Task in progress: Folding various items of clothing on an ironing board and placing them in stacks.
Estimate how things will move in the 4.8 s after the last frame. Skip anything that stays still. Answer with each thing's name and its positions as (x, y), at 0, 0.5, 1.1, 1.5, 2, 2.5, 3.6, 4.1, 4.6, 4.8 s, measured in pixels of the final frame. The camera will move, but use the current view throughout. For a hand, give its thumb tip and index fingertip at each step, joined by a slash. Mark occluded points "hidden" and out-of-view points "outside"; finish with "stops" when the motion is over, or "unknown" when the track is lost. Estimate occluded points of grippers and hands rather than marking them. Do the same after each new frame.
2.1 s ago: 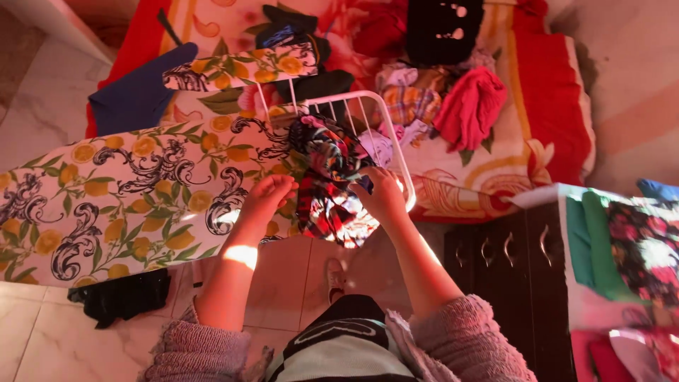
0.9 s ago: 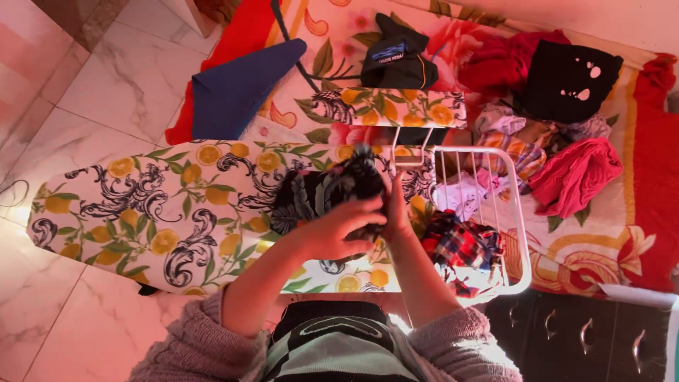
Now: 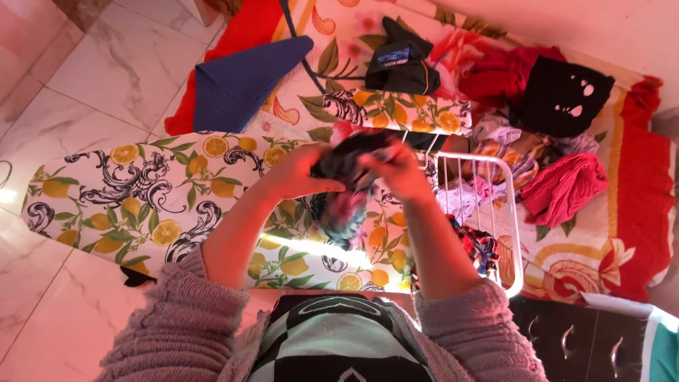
black floral garment: (348, 180) (366, 148) (317, 192) (315, 201) (331, 194) (362, 150) (388, 99) (408, 75) (358, 110) (372, 120)
left hand: (339, 186)/(338, 156) (319, 91)/(316, 82) (239, 207)/(239, 194) (330, 209)/(331, 187) (381, 230)/(386, 212) (319, 99)/(312, 96) (270, 8)/(275, 19) outside (239, 21)/outside (200, 41)/(224, 40)
right hand: (365, 164)/(365, 161) (474, 118)/(486, 109) (393, 216)/(397, 209) (399, 201)/(410, 195) (445, 187)/(453, 183) (462, 154)/(474, 143) (580, 86)/(576, 66) (650, 40)/(633, 27) (545, 93)/(532, 70) (580, 108)/(564, 111)

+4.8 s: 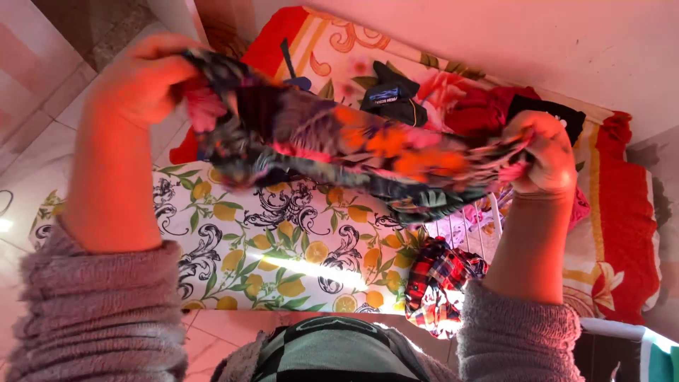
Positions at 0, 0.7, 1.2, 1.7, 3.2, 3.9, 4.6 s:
black floral garment: (350, 143) (376, 145) (383, 169) (433, 121) (341, 109) (290, 208) (289, 211)
left hand: (196, 67)/(218, 68) (393, 172)/(400, 156) (381, 156)/(396, 109) outside (114, 18)/outside (137, 237)/(145, 229) (139, 242)/(138, 235)
right hand: (529, 137)/(516, 139) (391, 139)/(387, 132) (464, 130)/(456, 152) outside (499, 198)/(508, 198) (401, 253)/(401, 249) (406, 249)/(406, 244)

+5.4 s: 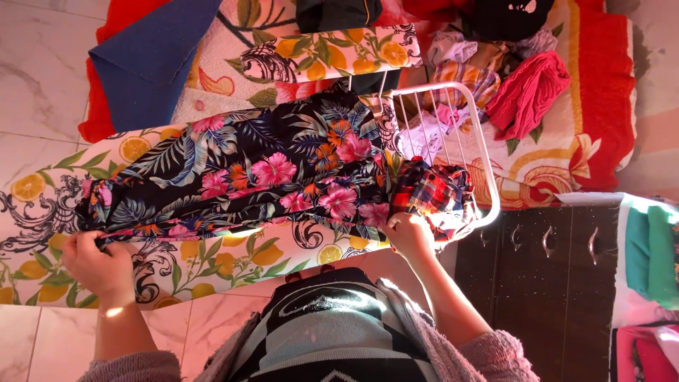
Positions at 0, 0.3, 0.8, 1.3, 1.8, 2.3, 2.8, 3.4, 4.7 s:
black floral garment: (255, 172) (256, 171) (255, 172) (249, 179) (245, 175) (244, 105) (253, 4) (249, 173) (236, 193)
left hand: (109, 250)/(104, 242) (110, 249)/(105, 243) (112, 249)/(108, 244) (114, 251)/(110, 249) (111, 252)/(109, 248) outside outside (78, 258)/(59, 250) (132, 269)/(116, 278)
right hand: (380, 227)/(389, 232) (383, 227)/(391, 224) (386, 241)/(390, 236) (374, 189)/(377, 184) (379, 173)/(381, 168) (525, 50)/(542, 43) outside (458, 198)/(455, 194) (358, 172)/(351, 162)

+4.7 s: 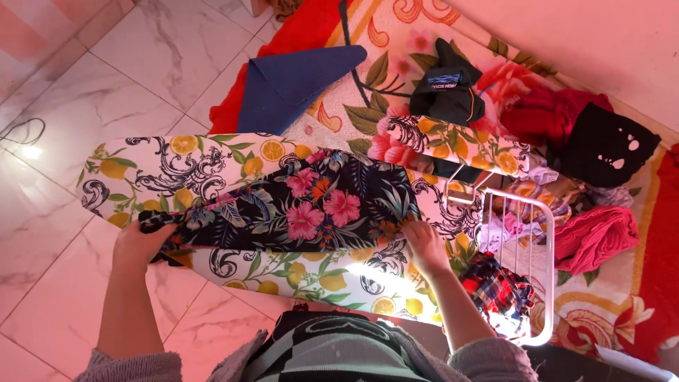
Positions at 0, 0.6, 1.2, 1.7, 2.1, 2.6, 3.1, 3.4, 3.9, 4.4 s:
black floral garment: (297, 207) (317, 209) (347, 209) (340, 215) (324, 213) (358, 221) (354, 223) (349, 217) (351, 222) (350, 226)
left hand: (175, 227)/(154, 227) (183, 198)/(172, 187) (271, 222)/(264, 216) (261, 223)/(261, 217) (262, 223)/(262, 206) (365, 250)/(359, 224) (339, 217)/(337, 195) (326, 201)/(326, 188) (322, 193)/(306, 175) (325, 187)/(313, 175)
right hand: (407, 241)/(406, 230) (344, 265)/(343, 243) (358, 254)/(363, 238) (355, 267)/(359, 250) (395, 269)/(399, 257) (421, 285)/(428, 275) (400, 241)/(408, 236) (391, 210)/(401, 209) (381, 201)/(385, 192) (367, 176)/(355, 162)

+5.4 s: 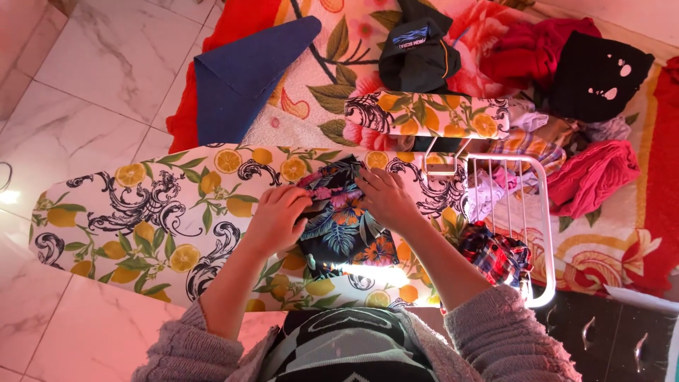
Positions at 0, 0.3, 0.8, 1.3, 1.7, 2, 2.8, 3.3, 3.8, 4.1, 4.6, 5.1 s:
black floral garment: (342, 218) (337, 219) (340, 223) (336, 213) (369, 210) (326, 207) (319, 209) (329, 221) (351, 241) (426, 259) outside outside
left hand: (304, 224)/(309, 205) (302, 270)/(316, 254) (321, 258)/(337, 251) (368, 240)/(376, 236) (323, 180)/(353, 171) (254, 258)/(261, 239) (297, 212)/(274, 197) (288, 232)/(289, 238) (320, 221)/(330, 228) (398, 224)/(406, 230) (621, 381)/outside outside
right hand: (360, 205)/(357, 180) (367, 248)/(364, 210) (373, 281)/(373, 257) (405, 260)/(418, 237) (410, 251)/(404, 239) (418, 238)/(405, 240) (349, 211)/(353, 213) (356, 214)/(356, 220) (383, 232)/(373, 229) (472, 266)/(454, 257) outside outside

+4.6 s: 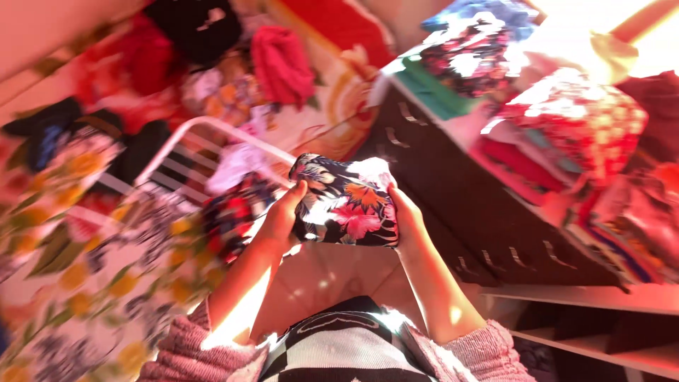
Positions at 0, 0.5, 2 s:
black floral garment: (345, 202) (483, 132) (478, 19)
left hand: (301, 184)/(318, 187) (441, 101)/(458, 112) (489, 55)/(501, 30)
right hand: (392, 186)/(375, 185) (531, 125)/(500, 117) (471, 43)/(496, 27)

